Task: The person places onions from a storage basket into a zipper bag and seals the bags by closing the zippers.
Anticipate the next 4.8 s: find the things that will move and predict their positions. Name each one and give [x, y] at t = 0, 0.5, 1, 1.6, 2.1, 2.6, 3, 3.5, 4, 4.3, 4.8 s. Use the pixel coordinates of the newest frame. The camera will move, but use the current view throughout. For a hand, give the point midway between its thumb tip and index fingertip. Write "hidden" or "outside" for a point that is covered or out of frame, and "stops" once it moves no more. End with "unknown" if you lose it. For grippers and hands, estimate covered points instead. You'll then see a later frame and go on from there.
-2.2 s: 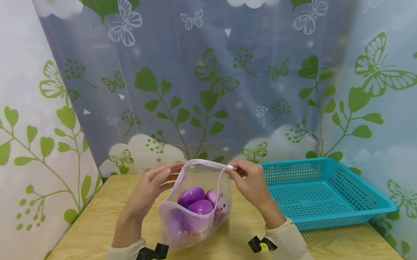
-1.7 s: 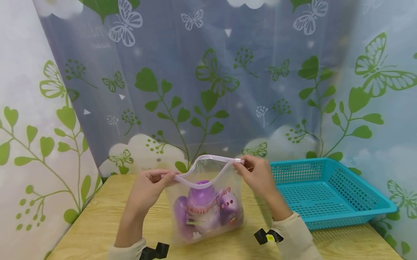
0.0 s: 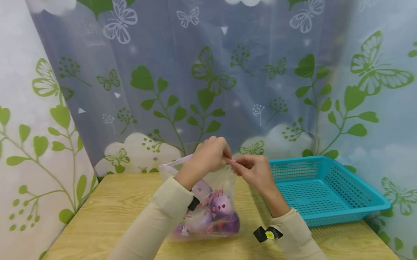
clear zipper bag of purple onions: [205, 202] [205, 203] [205, 204] [209, 200] [210, 197] stops
left hand: [230, 161] [213, 165] [213, 167] [204, 168] [193, 167] [181, 168] [176, 168] [175, 170] [179, 171] [187, 182] [192, 184]
right hand: [231, 162] [236, 164] [229, 162] [237, 159] [240, 158] [242, 159] [245, 158] [243, 159] [241, 158] [239, 157] [230, 165]

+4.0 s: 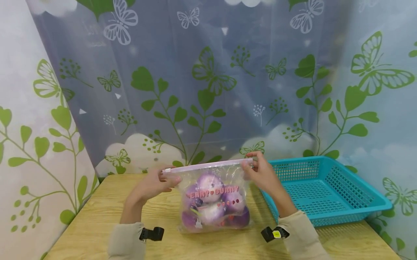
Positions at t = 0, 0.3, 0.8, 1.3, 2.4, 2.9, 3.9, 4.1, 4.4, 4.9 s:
clear zipper bag of purple onions: [213, 197] [212, 196] [212, 196] [212, 196] [210, 213] stops
left hand: [180, 172] [188, 183] [192, 184] [191, 182] [187, 197] [196, 183] [200, 187] stops
right hand: [242, 158] [240, 158] [231, 166] [227, 173] [225, 182] [220, 188] [220, 192] stops

